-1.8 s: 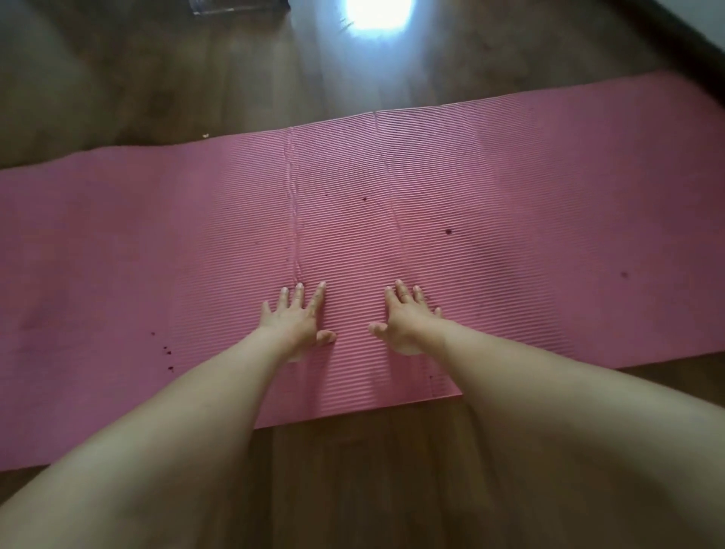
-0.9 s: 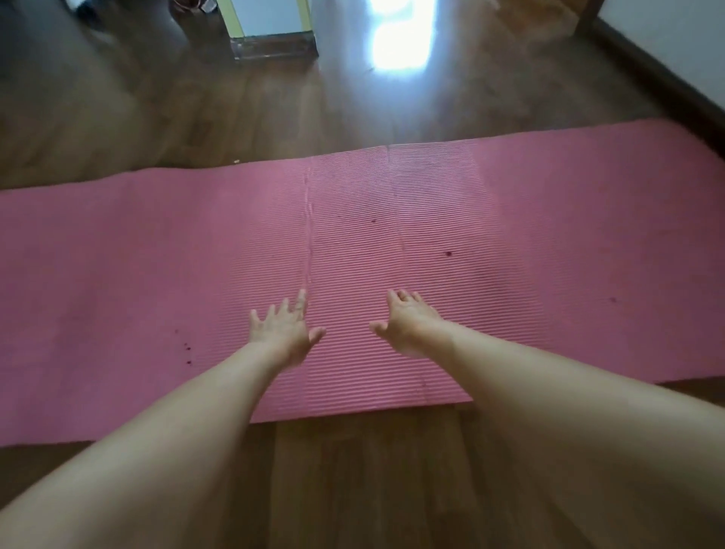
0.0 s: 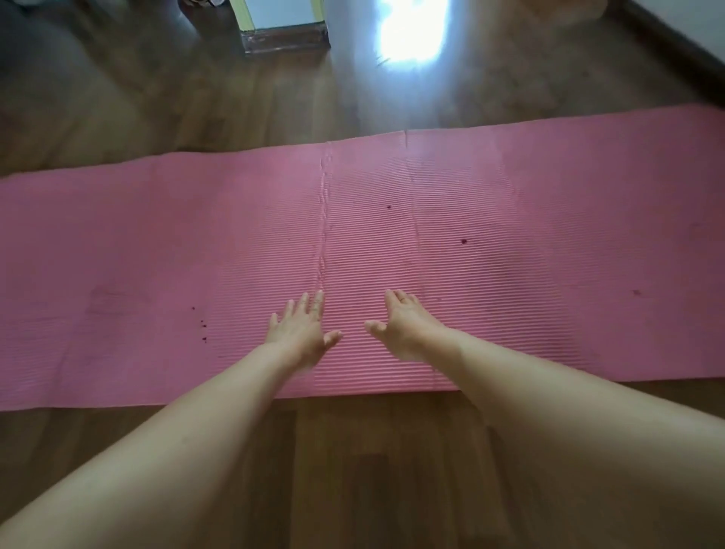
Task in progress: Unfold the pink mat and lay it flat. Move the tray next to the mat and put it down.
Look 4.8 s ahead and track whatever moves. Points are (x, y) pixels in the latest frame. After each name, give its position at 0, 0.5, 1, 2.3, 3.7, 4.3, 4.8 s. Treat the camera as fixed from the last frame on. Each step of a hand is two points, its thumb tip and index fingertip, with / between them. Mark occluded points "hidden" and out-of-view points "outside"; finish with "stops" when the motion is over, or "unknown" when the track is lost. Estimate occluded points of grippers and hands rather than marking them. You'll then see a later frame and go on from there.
left hand: (341, 329)/(318, 284) (423, 178)/(382, 128) unknown
right hand: (367, 319)/(390, 284) (460, 160)/(488, 129) unknown

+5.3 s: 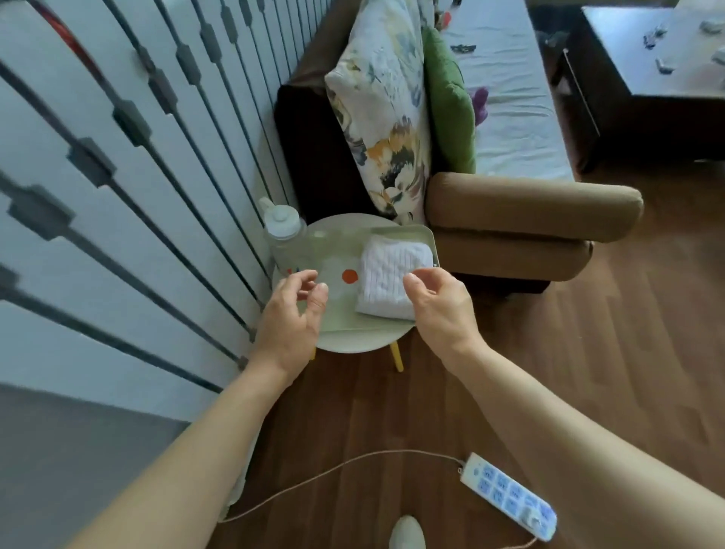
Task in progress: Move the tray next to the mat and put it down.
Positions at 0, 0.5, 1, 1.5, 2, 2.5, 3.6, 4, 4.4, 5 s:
green tray with flower print: (351, 278) (351, 278) (357, 280) (360, 286) (368, 282) (394, 326) hidden hidden hidden hidden
clear water bottle with white lid: (289, 241) (289, 241) (289, 241) (295, 247) (293, 232) (275, 293) hidden hidden hidden hidden
folded white striped towel: (393, 276) (393, 276) (393, 276) (398, 282) (412, 279) (458, 315) hidden hidden hidden hidden
left hand: (323, 283)/(318, 269) (304, 287)/(285, 282) (297, 293)/(274, 278) (322, 287)/(277, 283) (322, 269)/(274, 279) (326, 323)/(259, 351) unknown
right hand: (409, 268)/(412, 263) (390, 269)/(406, 261) (400, 279)/(434, 259) (401, 279)/(439, 264) (417, 276)/(460, 260) (461, 308)/(516, 275) unknown

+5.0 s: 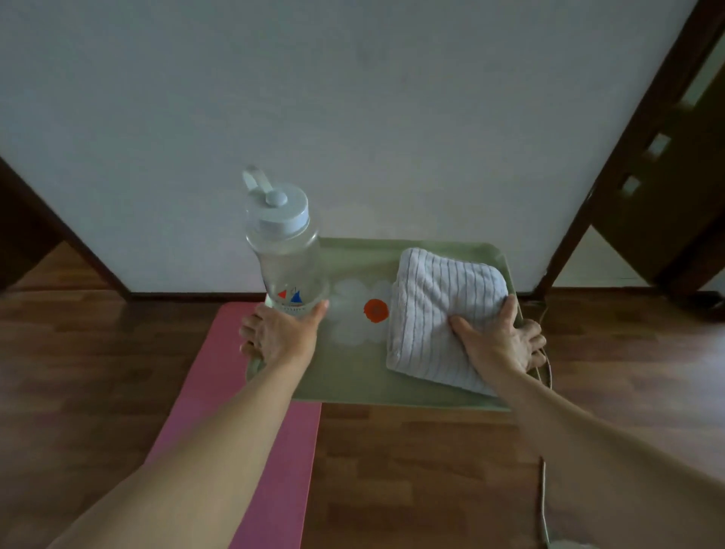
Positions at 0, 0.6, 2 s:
green tray with flower print: (385, 319) (379, 274) (373, 332)
clear water bottle with white lid: (287, 249) (320, 243) (338, 314)
folded white striped towel: (446, 318) (410, 269) (392, 332)
left hand: (328, 302)/(263, 310) (349, 266)/(318, 272) (352, 330)/(333, 331)
right hand: (451, 315)/(509, 297) (414, 270)/(442, 260) (395, 332)/(413, 325)

